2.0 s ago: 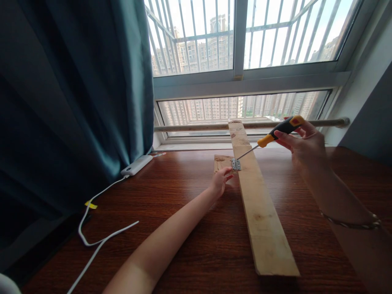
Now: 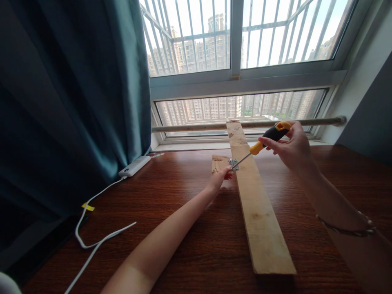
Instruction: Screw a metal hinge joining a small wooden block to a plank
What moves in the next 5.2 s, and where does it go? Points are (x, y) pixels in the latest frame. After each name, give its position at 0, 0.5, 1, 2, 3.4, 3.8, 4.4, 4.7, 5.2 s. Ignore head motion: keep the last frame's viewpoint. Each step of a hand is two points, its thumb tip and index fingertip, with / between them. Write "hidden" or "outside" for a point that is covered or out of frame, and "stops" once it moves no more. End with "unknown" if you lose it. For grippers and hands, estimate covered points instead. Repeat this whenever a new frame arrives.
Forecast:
right hand: (262, 140)/(275, 124) (268, 140)/(277, 119) (274, 139)/(280, 124) (265, 138)/(275, 127) (267, 140)/(275, 123) (265, 139)/(279, 122) (267, 135)/(277, 127) (275, 128)/(278, 129) (273, 137)/(280, 118)

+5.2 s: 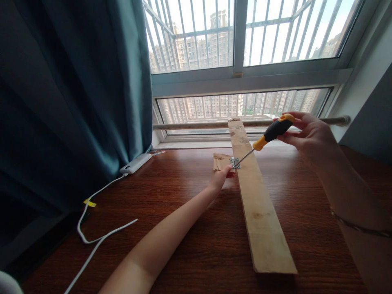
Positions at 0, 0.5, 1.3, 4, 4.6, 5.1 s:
yellow and black screwdriver: (266, 137) (272, 144) (275, 144) (275, 177) stops
right hand: (276, 136)/(284, 116) (282, 126)/(286, 124) (279, 138)/(284, 129) (272, 185)/(276, 179) unknown

